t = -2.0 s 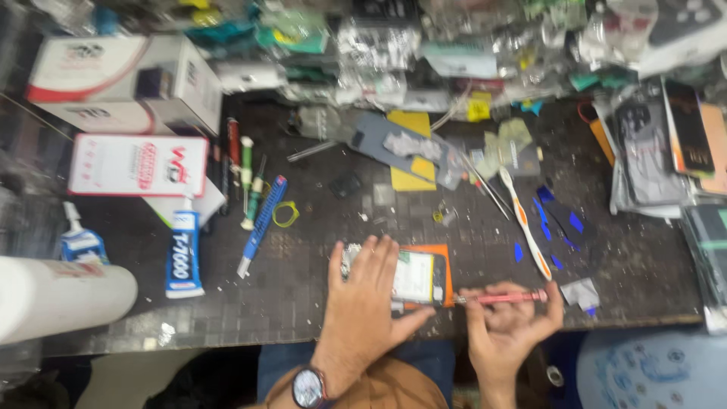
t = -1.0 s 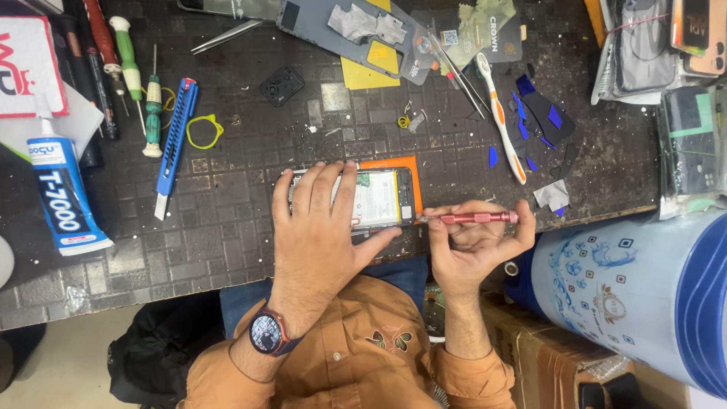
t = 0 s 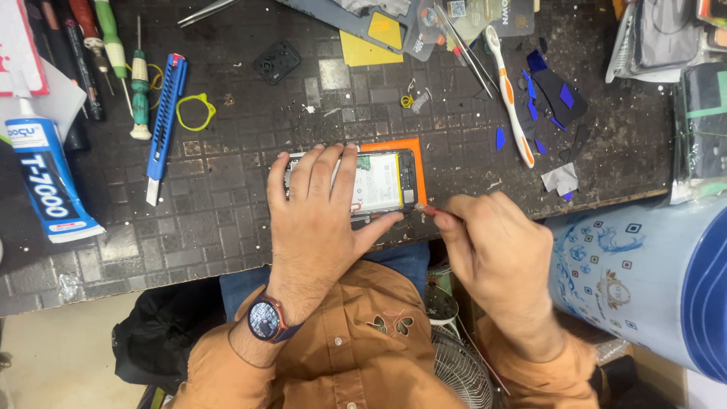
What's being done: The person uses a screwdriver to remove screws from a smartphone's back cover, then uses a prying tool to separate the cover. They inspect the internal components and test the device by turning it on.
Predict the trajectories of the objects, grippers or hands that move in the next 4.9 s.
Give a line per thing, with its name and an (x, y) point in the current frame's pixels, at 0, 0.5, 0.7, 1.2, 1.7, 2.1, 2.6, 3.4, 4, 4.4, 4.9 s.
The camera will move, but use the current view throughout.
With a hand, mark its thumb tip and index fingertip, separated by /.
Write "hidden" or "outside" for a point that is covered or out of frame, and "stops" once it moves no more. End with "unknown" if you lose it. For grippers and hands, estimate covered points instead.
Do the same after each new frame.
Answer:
right hand: (441, 215)/(455, 212) (444, 215)/(444, 207) (454, 226)/(442, 214) (452, 231)/(440, 220) (452, 225)/(449, 212) (450, 216)/(447, 203) (445, 221)/(434, 204) (455, 220)/(444, 201) (436, 225)/(437, 198) (454, 218)/(452, 196) (428, 222)/(425, 198)

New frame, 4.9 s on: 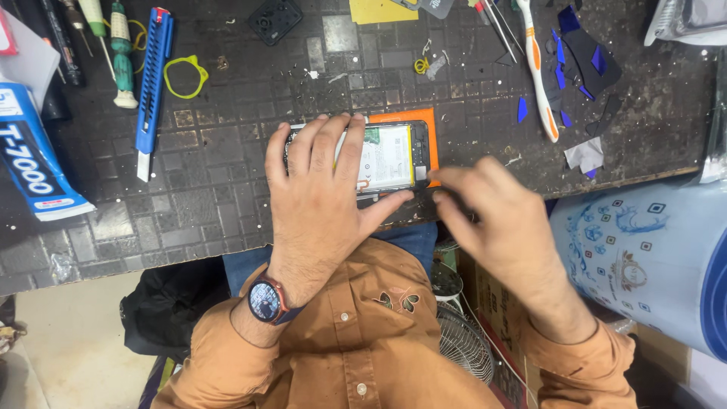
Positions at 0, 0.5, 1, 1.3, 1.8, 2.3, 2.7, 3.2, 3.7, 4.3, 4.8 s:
red precision screwdriver: (456, 191) (452, 194) (448, 196) (446, 196) (441, 196) (495, 207) (521, 186) (497, 176) (492, 186) (446, 192) (464, 188)
right hand: (443, 198)/(442, 172) (425, 204)/(422, 186) (430, 192)/(436, 181) (444, 202)/(441, 191) (427, 199)/(437, 188) (479, 212)/(481, 222) (516, 178)/(552, 161) (461, 177)/(552, 143) (455, 182)/(531, 161) (463, 203)/(456, 189) (463, 198)/(468, 170)

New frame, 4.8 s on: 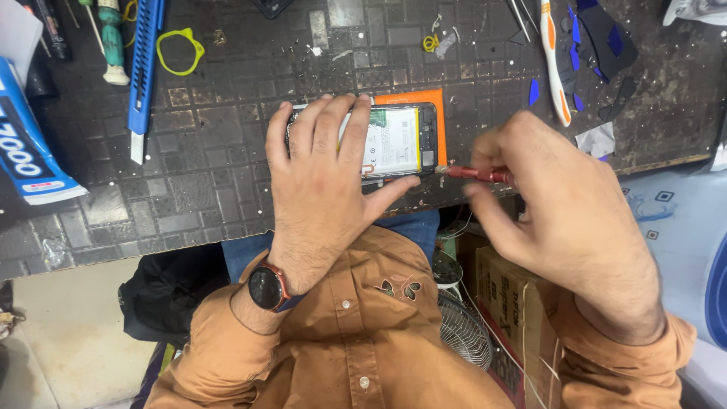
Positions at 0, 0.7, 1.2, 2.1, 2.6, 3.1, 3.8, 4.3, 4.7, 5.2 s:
red precision screwdriver: (477, 174) (455, 175) (458, 173) (459, 175) (516, 165) (534, 165) hidden hidden (428, 115) (395, 131)
smartphone with exposed battery: (369, 140) (369, 140) (369, 140) (369, 140) (369, 140) (369, 140) (334, 148) (342, 150) (345, 141) (274, 126)
left hand: (412, 185)/(360, 102) (413, 183)/(361, 101) (414, 184)/(359, 103) (415, 184)/(361, 103) (414, 182)/(362, 102) (329, 180)/(308, 137) (240, 186)/(223, 153) (244, 184)/(227, 151) (209, 184)/(196, 141) (175, 151)/(270, 49)
right hand: (475, 185)/(482, 155) (470, 182)/(467, 165) (476, 181)/(474, 161) (472, 184)/(480, 151) (523, 165)/(554, 129) (551, 116)/(561, 86) (381, 191)/(383, 97) (385, 189)/(399, 102) (391, 189)/(413, 99) (349, 181)/(384, 92)

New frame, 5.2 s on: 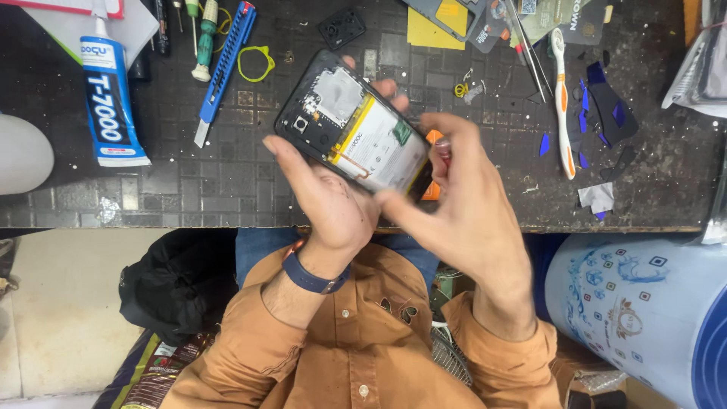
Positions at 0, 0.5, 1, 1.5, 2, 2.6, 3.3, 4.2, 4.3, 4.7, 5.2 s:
red precision screwdriver: (444, 153) (478, 159) (467, 156) (432, 150) (449, 165) (441, 156) (456, 153) (447, 152) (451, 149) (455, 150) (501, 135)
smartphone with exposed battery: (354, 131) (389, 164) (393, 165) (393, 164) (391, 167) (392, 165) (395, 158) (394, 163) (392, 163) (390, 163) (380, 159)
left hand: (261, 140)/(350, 73) (327, 119)/(410, 106) (341, 125)/(415, 109) (343, 126)/(418, 113) (341, 123)/(419, 112) (339, 124)/(416, 111) (339, 112)/(421, 100) (340, 120)/(418, 107) (338, 120)/(414, 105) (336, 119)/(412, 105) (314, 121)/(403, 100)
right hand: (397, 190)/(439, 120) (484, 153)/(519, 136) (429, 145)/(514, 139) (461, 150)/(463, 149) (451, 176)/(458, 151) (424, 177)/(446, 136) (445, 160)/(440, 134) (444, 166)/(447, 127) (433, 169)/(459, 115) (462, 156)/(466, 129) (508, 112)/(526, 84)

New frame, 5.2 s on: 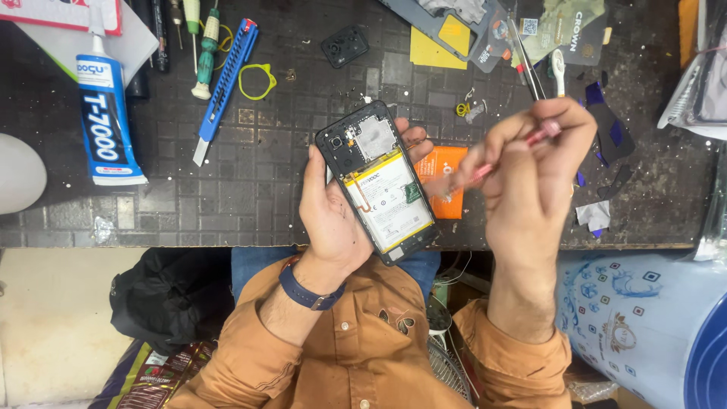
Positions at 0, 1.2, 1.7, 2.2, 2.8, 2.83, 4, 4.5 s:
red precision screwdriver: (500, 161) hidden (480, 205) (409, 139) (395, 163) (394, 164) (395, 166) (416, 156)
smartphone with exposed battery: (377, 182) (395, 169) (396, 175) (377, 179) (379, 164) (378, 165) (384, 166) (393, 170)
left hand: (310, 142)/(400, 120) (355, 210)/(313, 127) (371, 228)/(329, 127) (365, 226)/(336, 141) (365, 218)/(334, 132) (364, 218)/(335, 132) (363, 219)/(335, 133) (349, 186)/(341, 178)
right hand: (506, 139)/(525, 112) (435, 214)/(442, 135) (485, 193)/(468, 162) (383, 150)/(463, 96) (369, 175)/(433, 115) (367, 176)/(430, 117) (368, 178)/(420, 123) (389, 160)/(462, 120)

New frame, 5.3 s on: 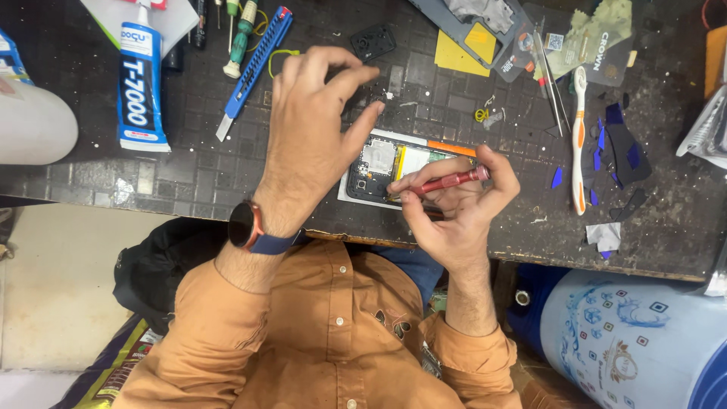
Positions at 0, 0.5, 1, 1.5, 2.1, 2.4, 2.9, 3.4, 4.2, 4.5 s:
red precision screwdriver: (441, 183) (451, 183) (460, 172) (460, 173) (466, 175) (470, 176) (476, 175) (462, 175) (469, 177) (472, 178)
left hand: (376, 109)/(371, 75) (385, 210)/(377, 181) (358, 145)/(352, 136) (381, 174)/(380, 149) (392, 180)/(385, 176) (382, 176)/(373, 174) (380, 173)/(371, 175) (365, 147)/(348, 146) (397, 183)/(382, 176) (390, 170)/(368, 173)
right hand: (406, 192)/(476, 151) (415, 190)/(497, 155) (426, 171)/(503, 149) (427, 172)/(497, 153) (435, 171)/(505, 157) (439, 171)/(508, 159) (442, 172)/(512, 156) (424, 175)/(501, 153) (429, 175)/(506, 160) (434, 176)/(509, 161)

